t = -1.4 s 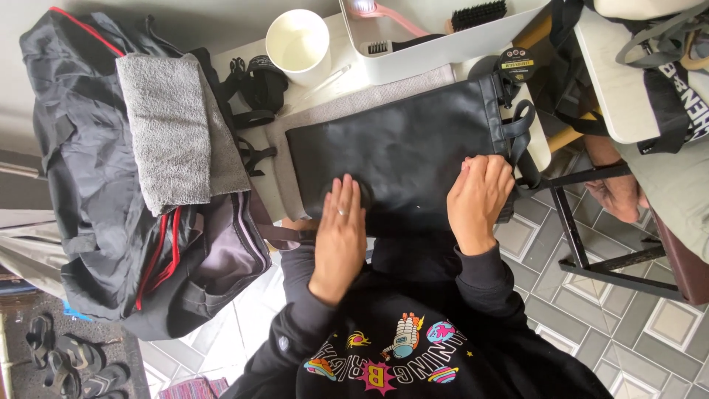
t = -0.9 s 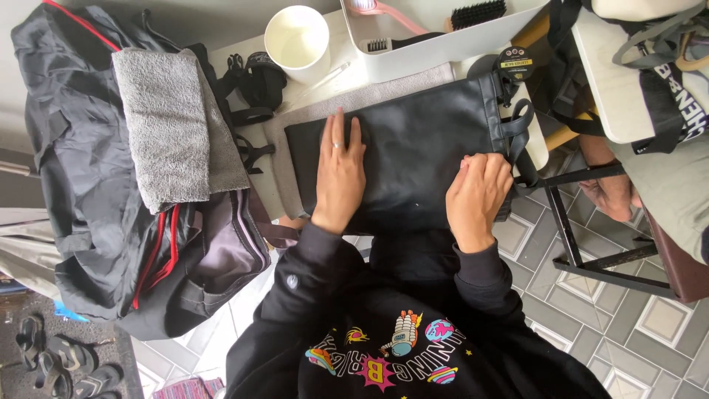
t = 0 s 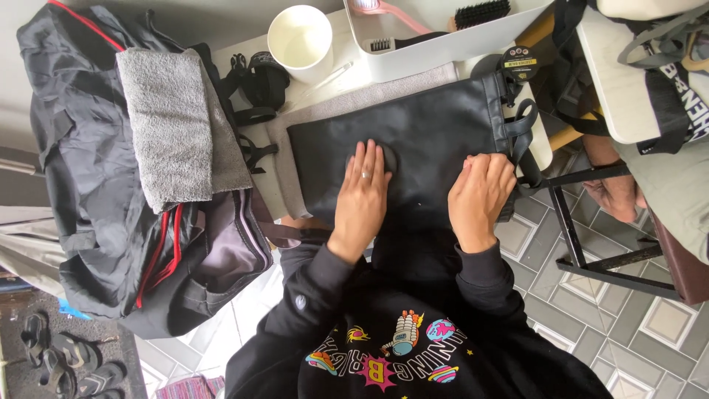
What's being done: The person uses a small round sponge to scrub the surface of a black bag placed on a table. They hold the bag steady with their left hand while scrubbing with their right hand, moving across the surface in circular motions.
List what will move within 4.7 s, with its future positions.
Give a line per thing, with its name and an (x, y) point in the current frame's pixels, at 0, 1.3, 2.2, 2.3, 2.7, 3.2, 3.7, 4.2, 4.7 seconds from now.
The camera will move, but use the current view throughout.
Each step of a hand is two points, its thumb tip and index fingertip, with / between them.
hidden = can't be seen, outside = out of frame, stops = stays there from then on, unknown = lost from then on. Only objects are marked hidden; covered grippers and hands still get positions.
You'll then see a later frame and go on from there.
round black sponge pad: (372, 163) (387, 124) (412, 141) (411, 122) (420, 149) (431, 150) (428, 118) (431, 175) (424, 113)
left hand: (390, 171)/(380, 145) (406, 139)/(395, 112) (431, 151)/(423, 123) (429, 135)/(421, 107) (437, 160)/(430, 133) (448, 159)/(442, 132) (446, 132)/(441, 104) (449, 188)/(446, 159) (441, 125)/(435, 98)

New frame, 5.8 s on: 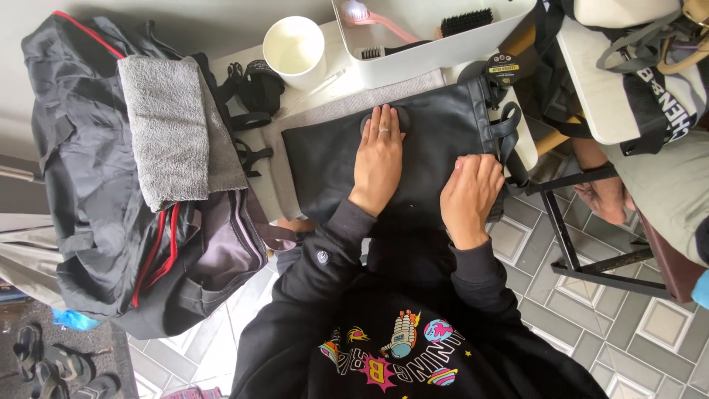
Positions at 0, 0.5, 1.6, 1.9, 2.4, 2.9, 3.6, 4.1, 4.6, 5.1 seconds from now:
round black sponge pad: (384, 124) (372, 186) (351, 192) (340, 167) (325, 145) (329, 189) (315, 162) (314, 190) (304, 151) (326, 191)
left hand: (402, 131)/(393, 107) (392, 195)/(382, 171) (370, 202)/(359, 179) (356, 174)/(345, 154) (343, 155)/(333, 138) (346, 201)/(332, 181) (333, 170)/(319, 154) (334, 197)/(316, 180) (323, 159)/(308, 146) (343, 200)/(331, 181)

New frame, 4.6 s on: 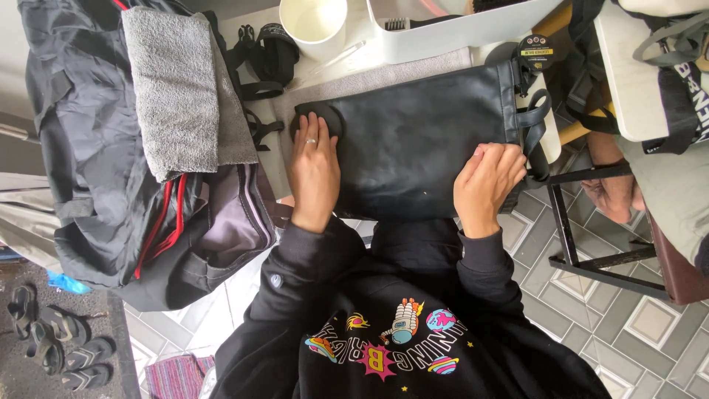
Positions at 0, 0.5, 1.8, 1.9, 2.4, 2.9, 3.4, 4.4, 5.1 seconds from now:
round black sponge pad: (317, 126) (337, 170) (363, 142) (364, 120) (373, 144) (392, 138) (394, 109) (413, 101) (433, 156)
left hand: (336, 137)/(322, 121) (355, 181)/(344, 160) (381, 151)/(371, 131) (381, 129)/(370, 111) (391, 155)/(381, 134) (409, 150)/(400, 128) (412, 122)/(403, 102) (430, 108)/(421, 88) (421, 163)/(422, 136)
right hand: (481, 146)/(478, 151) (484, 145)/(480, 151) (483, 145)/(480, 149) (483, 144)/(479, 149) (481, 145)/(478, 149) (482, 144)/(480, 150) (484, 144)/(481, 149) (481, 143)/(479, 148) (443, 167)/(446, 152)

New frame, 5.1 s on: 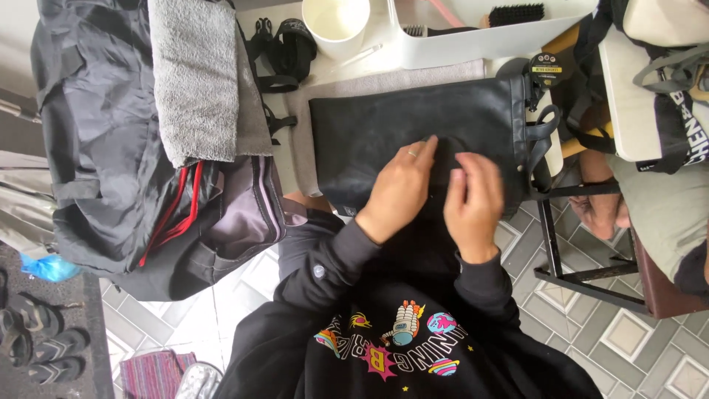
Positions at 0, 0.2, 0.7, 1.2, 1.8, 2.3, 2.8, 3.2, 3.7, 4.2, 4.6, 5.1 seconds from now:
round black sponge pad: (445, 158) (434, 159) (438, 103) (453, 163) (453, 107) (466, 170) (464, 105) (469, 146) (473, 133) (474, 129) (481, 164) (482, 94)
left hand: (434, 164)/(437, 138) (380, 158)/(381, 129) (373, 179)/(336, 145) stops
right hand: (456, 168)/(460, 154) (427, 174)/(432, 155) (421, 113)/(434, 94) (428, 177)/(450, 157) (431, 115)/(447, 98) (445, 186)/(460, 165) (441, 116)/(458, 97) (449, 165)/(466, 140) (453, 148)/(470, 125) (455, 150)/(472, 125) (464, 179)/(481, 156) (461, 106)/(480, 87)

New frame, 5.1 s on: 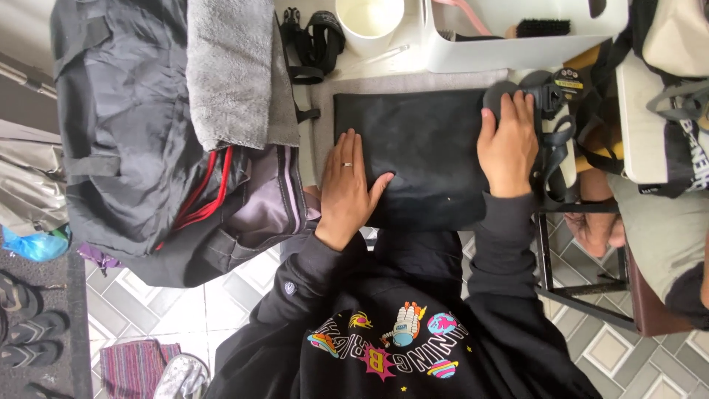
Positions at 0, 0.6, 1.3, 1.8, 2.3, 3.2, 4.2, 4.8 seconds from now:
round black sponge pad: (505, 103) (514, 174) (503, 103) (442, 149) (475, 153) (502, 156) (500, 157) (426, 163)
right hand: (483, 113)/(503, 96) (492, 186)/(513, 166) (479, 114)/(501, 97) (427, 162)/(444, 139) (468, 152)/(478, 137) (490, 161)/(500, 142) (487, 158)/(499, 144) (412, 172)/(423, 152)

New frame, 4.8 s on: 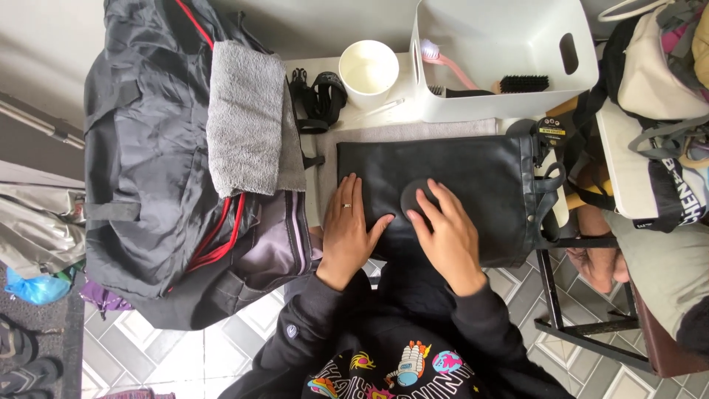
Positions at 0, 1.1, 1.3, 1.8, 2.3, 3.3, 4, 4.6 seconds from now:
round black sponge pad: (422, 201) (471, 203) (472, 177) (415, 200) (411, 163) (381, 190) (379, 202) (372, 209)
left hand: (392, 216)/(358, 181) (394, 215)/(358, 179) (394, 215)/(358, 179) (392, 214)/(356, 179) (393, 216)/(350, 178) (384, 220)/(350, 176) (381, 235)/(343, 171) (368, 229)/(338, 170)
right hand: (410, 209)/(420, 190) (455, 207)/(465, 193) (458, 177)/(470, 166) (406, 208)/(412, 191) (399, 172)/(407, 156) (375, 200)/(373, 184) (371, 213)/(368, 195) (360, 219)/(357, 201)

